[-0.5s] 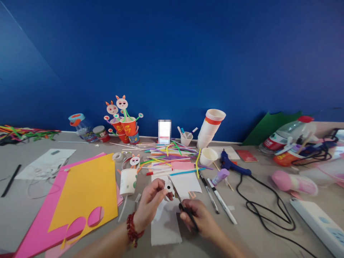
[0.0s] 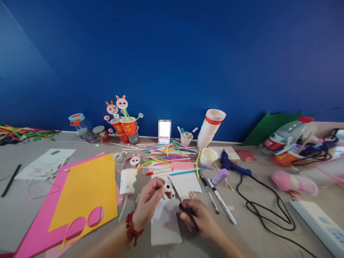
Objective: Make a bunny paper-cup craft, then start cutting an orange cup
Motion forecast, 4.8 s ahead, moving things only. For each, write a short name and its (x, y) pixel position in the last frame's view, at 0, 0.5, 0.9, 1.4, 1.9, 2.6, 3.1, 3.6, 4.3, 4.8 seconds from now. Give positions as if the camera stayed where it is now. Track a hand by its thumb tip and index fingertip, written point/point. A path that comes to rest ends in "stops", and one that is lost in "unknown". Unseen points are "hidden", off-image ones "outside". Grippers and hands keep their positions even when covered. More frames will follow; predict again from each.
left hand: (165, 187)/(162, 194) (163, 186)/(163, 193) (162, 184)/(163, 192) (161, 183)/(161, 189) (159, 181)/(159, 187) (166, 187)/(165, 188) stops
right hand: (180, 213)/(189, 220) (181, 214)/(189, 220) (180, 214)/(190, 220) (179, 214)/(190, 220) (178, 215)/(189, 220) (174, 216)/(186, 220) (179, 216)/(187, 221) stops

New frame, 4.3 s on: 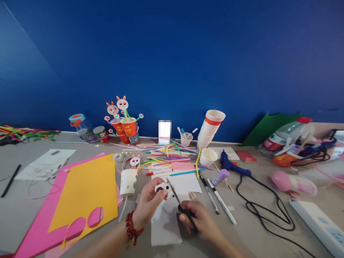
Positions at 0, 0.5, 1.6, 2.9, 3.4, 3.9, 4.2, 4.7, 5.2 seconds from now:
left hand: (167, 189)/(165, 189) (167, 188)/(165, 187) (163, 186)/(161, 183) (168, 190)/(166, 193) (169, 189)/(166, 192) (167, 189)/(164, 193) (167, 188)/(164, 191) stops

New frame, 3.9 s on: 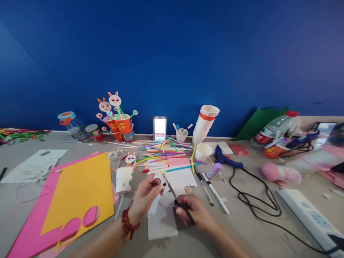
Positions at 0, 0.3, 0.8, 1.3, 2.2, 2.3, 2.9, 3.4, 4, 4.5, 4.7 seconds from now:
left hand: (163, 184)/(160, 189) (162, 184)/(160, 187) (162, 183)/(159, 186) (161, 182)/(158, 186) (158, 180)/(156, 181) (159, 181)/(157, 183) (164, 185)/(161, 188) (164, 185)/(161, 188) (164, 184)/(161, 188) stops

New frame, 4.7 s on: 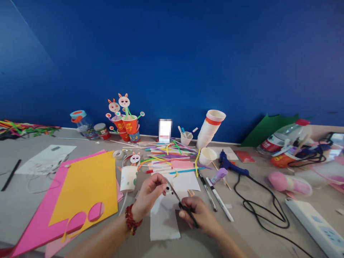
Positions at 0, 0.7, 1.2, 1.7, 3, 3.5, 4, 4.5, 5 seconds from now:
black-handled scissors: (181, 205) (181, 205) (181, 206) (181, 206) (181, 205) (180, 206) (180, 206) (180, 204) (193, 190)
right hand: (178, 212)/(188, 218) (178, 213)/(189, 219) (177, 214)/(185, 218) (178, 213)/(186, 217) (177, 211)/(187, 219) (176, 213)/(188, 219) (176, 212)/(188, 220) (176, 211)/(189, 216) (186, 190)/(187, 192)

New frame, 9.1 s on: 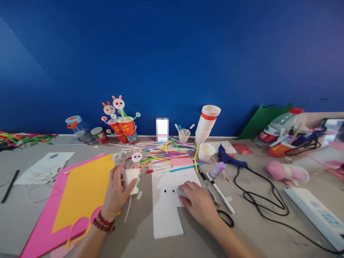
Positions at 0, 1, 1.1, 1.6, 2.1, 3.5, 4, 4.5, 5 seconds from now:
white paper-cup bunny craft: (132, 181) (145, 191) (145, 192) (143, 184) (143, 181) stops
left hand: (135, 178)/(124, 164) (145, 187)/(142, 174) (144, 186)/(143, 175) (142, 182)/(139, 172) (161, 196)/(164, 189) (166, 203)/(167, 196) (167, 207)/(168, 201) (165, 202)/(163, 199) (166, 199)/(164, 201)
right hand: (183, 195)/(179, 191) (183, 195)/(179, 192) (183, 195)/(179, 192) (183, 196)/(179, 192) (183, 196)/(180, 193) (183, 195)/(179, 191) (183, 197)/(179, 193) (211, 188)/(208, 181) (212, 193)/(204, 191)

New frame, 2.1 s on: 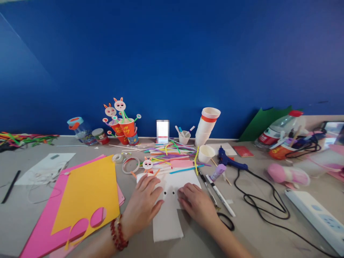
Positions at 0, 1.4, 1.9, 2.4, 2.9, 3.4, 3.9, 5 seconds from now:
black marker pen: (209, 190) (209, 190) (209, 190) (209, 190) (208, 185) (225, 197) (192, 203) (218, 209)
left hand: (160, 198)/(164, 191) (165, 205)/(167, 198) (166, 209)/(168, 203) (165, 204)/(163, 201) (166, 201)/(164, 203) (163, 198)/(166, 195) (176, 215)/(174, 206) (166, 236)/(166, 241)
right hand: (183, 198)/(179, 195) (182, 198)/(179, 194) (183, 199)/(179, 195) (211, 190)/(207, 183) (212, 195)/(203, 193) (218, 194)/(218, 194) (187, 197)/(188, 207) (204, 196)/(196, 192)

